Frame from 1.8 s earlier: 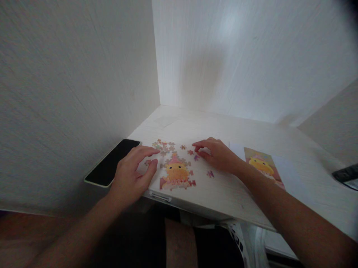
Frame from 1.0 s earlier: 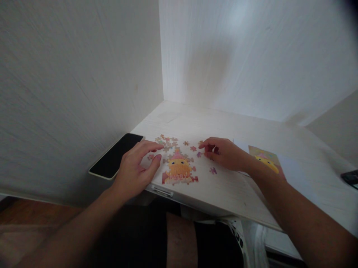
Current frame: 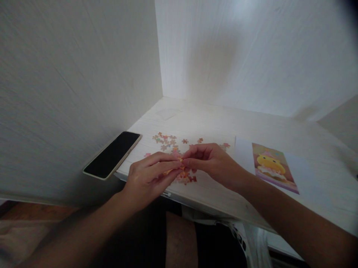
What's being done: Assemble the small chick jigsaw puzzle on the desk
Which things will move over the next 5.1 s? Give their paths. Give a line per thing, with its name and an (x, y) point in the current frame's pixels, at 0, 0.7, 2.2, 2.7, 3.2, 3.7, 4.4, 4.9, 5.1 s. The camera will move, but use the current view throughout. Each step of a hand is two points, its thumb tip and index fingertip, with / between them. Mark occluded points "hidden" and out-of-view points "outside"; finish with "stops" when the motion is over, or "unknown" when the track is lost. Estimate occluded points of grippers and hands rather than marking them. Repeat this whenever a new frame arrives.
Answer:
pink and yellow puzzle piece: (181, 162) (162, 170) (164, 170) (161, 171) stops
pink and tan puzzle piece: hidden hidden hidden hidden hidden (165, 138) (164, 156) (166, 160) (166, 160)
left hand: (180, 171)/(186, 167) (161, 173)/(167, 174) (158, 177)/(167, 174) (150, 161)/(156, 158) (162, 138)/(163, 138) (163, 138)/(166, 138) (162, 161)/(166, 158) (165, 163)/(169, 163) (164, 163)/(168, 161)
right hand: (180, 163)/(181, 163) (180, 189)/(172, 177) (181, 186)/(172, 178) (184, 167)/(179, 164) (220, 127)/(218, 123) (215, 131)/(213, 125) (211, 135)/(211, 127) (206, 140)/(204, 130) (200, 148)/(196, 144)

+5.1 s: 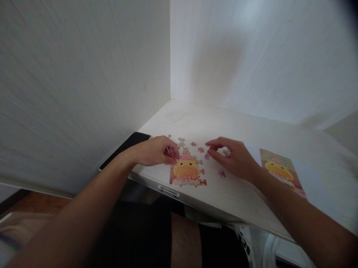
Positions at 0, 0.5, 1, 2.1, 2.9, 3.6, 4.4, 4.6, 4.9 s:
partly assembled chick puzzle: (186, 170) (186, 170) (186, 170) (186, 170) (186, 170) (186, 170) (186, 170) (186, 170) (193, 163)
orange-brown puzzle piece: hidden hidden hidden hidden hidden (167, 137) (182, 149) (190, 166) (192, 173)
left hand: (176, 164)/(178, 163) (175, 163)/(176, 160) (165, 142)/(167, 143) (153, 138)/(159, 137) (159, 143)/(168, 138) (166, 139)/(164, 138) (179, 151)/(180, 147) (188, 171)/(189, 168) (188, 173)/(191, 175)
right hand: (210, 151)/(206, 147) (195, 187)/(189, 178) (226, 138)/(221, 131) (229, 134)/(225, 129) (225, 137)/(221, 132) (222, 139)/(219, 133) (205, 165)/(201, 157) (198, 191)/(192, 176) (199, 180)/(193, 169)

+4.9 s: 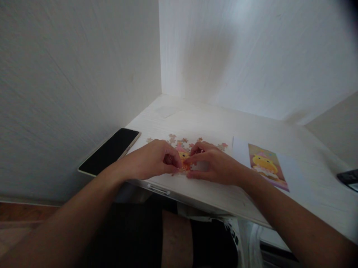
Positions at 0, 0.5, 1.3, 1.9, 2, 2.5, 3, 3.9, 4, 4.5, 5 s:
orange-brown puzzle piece: (181, 170) (180, 172) (179, 177) (179, 179) (179, 179) (180, 179) (178, 178) (179, 182) (179, 182) (181, 184) (175, 170)
left hand: (178, 170)/(180, 172) (176, 173)/(180, 173) (177, 178)/(187, 178) (170, 175)/(181, 170) (165, 171)/(176, 168) (176, 181)/(184, 180) (176, 181)/(181, 178) (180, 187)/(185, 175) (176, 184)/(185, 171) (176, 179)/(186, 181) (170, 171)/(173, 169)
right hand: (189, 177)/(183, 166) (190, 176)/(184, 165) (190, 176)/(185, 168) (192, 176)/(185, 166) (192, 175)/(186, 165) (191, 172)/(186, 164) (212, 135)/(208, 130) (210, 136)/(206, 132) (210, 137)/(206, 133) (209, 138)/(204, 134) (202, 147)/(196, 145)

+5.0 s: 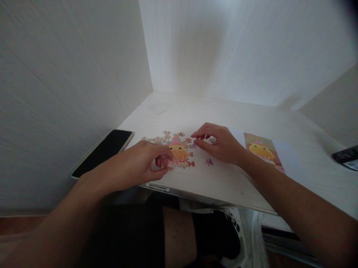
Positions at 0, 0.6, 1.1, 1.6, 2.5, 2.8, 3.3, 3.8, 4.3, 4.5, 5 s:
orange-brown puzzle piece: (171, 167) (172, 168) (171, 169) (169, 169) (171, 165) (170, 163) (177, 168) (185, 173) (192, 178) stops
left hand: (165, 168)/(168, 166) (170, 170)/(172, 176) (169, 169)/(169, 177) (166, 170)/(163, 173) (166, 167)/(171, 168) (166, 163)/(171, 164) (173, 173)/(176, 180) (185, 182)/(197, 191) (173, 149)/(179, 147) (162, 139)/(168, 135) (175, 152)/(180, 148)
right hand: (196, 141)/(191, 139) (188, 170)/(182, 168) (188, 170)/(181, 167) (188, 170)/(182, 167) (181, 167)/(172, 164) (195, 138)/(191, 137) (247, 98)/(245, 97) (218, 125)/(213, 123) (226, 143)/(217, 138) (224, 141)/(221, 140) (217, 141)/(217, 141)

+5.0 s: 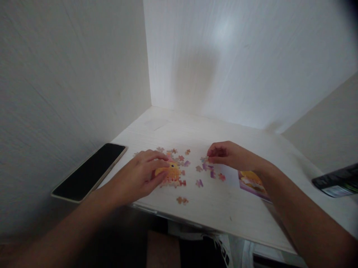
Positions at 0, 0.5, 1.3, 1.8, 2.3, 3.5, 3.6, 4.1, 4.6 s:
pink puzzle piece: (208, 158) (182, 165) stops
reddish-pink puzzle piece: (181, 159) (181, 159) (181, 159) (181, 159) (181, 159) (184, 159) (185, 162) (181, 172) (181, 179)
left hand: (167, 173)/(172, 168) (172, 180)/(178, 177) stops
right hand: (208, 162)/(209, 161) (185, 168)/(183, 168) (183, 170)/(175, 168) (182, 167)/(182, 165) (183, 171)/(178, 172) (187, 159)/(186, 158) (186, 162)/(187, 163) (185, 173)/(183, 175) (183, 181)/(179, 182)

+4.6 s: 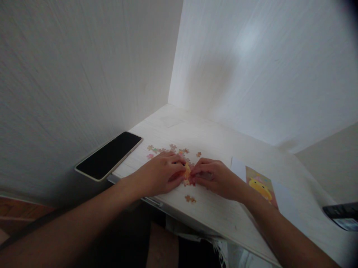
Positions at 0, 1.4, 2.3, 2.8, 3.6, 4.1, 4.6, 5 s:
reddish-pink puzzle piece: (191, 178) (200, 181) stops
orange and pink puzzle piece: (199, 154) (199, 154) (205, 158) (209, 160) (208, 177) (205, 170) (198, 170) (185, 182)
tan puzzle piece: hidden (188, 150) (188, 150) (188, 150) (187, 149) (184, 148) (181, 148) (178, 147)
left hand: (184, 177)/(189, 174) (165, 146)/(168, 142) (163, 146)/(168, 140) (173, 154)/(178, 150) (186, 149)/(190, 151) (188, 152)/(195, 151) (188, 169)/(190, 164) (181, 184)/(190, 189)
right hand: (194, 180)/(189, 180) (221, 152)/(215, 151) (211, 164)/(202, 160) (210, 161)/(207, 155) (210, 173)/(209, 168) (209, 170)/(210, 165) (201, 174)/(198, 171) (196, 180)/(185, 184)

